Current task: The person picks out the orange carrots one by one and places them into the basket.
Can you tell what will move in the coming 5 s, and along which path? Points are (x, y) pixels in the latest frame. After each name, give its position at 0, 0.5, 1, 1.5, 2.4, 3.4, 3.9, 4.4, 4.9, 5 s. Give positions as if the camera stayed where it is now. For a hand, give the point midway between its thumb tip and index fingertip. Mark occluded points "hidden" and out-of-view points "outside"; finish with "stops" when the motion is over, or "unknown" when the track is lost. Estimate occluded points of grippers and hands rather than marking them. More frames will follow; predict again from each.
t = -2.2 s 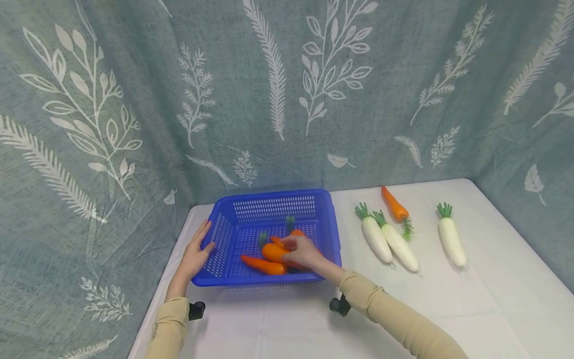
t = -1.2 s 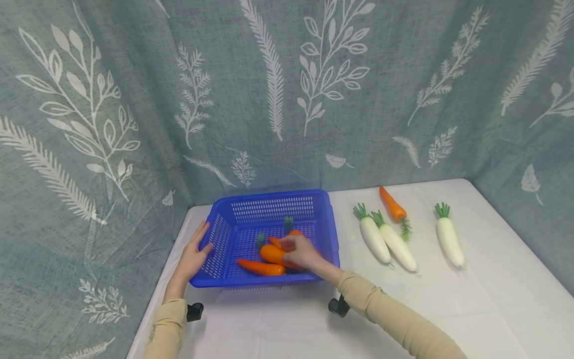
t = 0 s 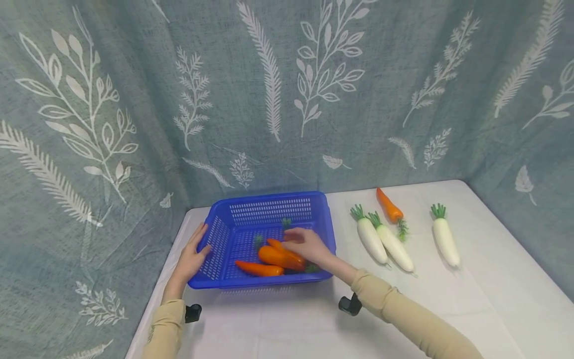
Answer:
right hand: (272, 237) (281, 235) (297, 231) (318, 222) (366, 208) (384, 203) (382, 208) (384, 212) stops

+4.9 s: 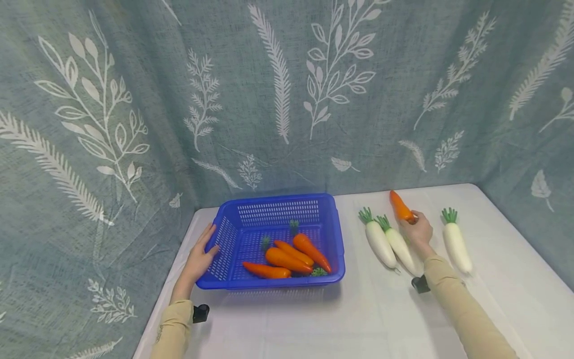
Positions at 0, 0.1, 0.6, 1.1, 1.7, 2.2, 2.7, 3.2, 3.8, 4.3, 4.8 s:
orange carrot with green top: (402, 208) (402, 209) (402, 209) (401, 210) (400, 211) (403, 206) (400, 201) (394, 202) (389, 202) (378, 201) (367, 199)

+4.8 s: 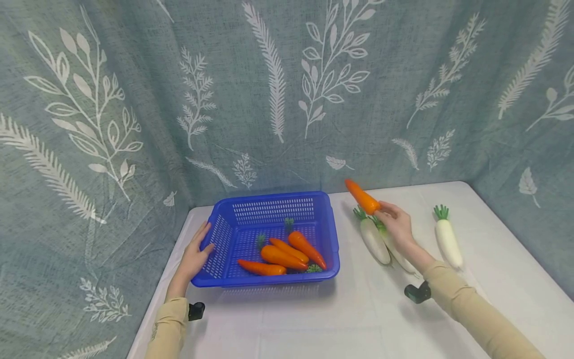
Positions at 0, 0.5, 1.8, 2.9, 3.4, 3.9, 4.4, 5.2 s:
orange carrot with green top: (362, 197) (354, 200) (325, 205) (298, 216) (293, 227) (287, 242) stops
right hand: (365, 206) (358, 209) (330, 213) (304, 223) (296, 230) (289, 238) (290, 240) (294, 245)

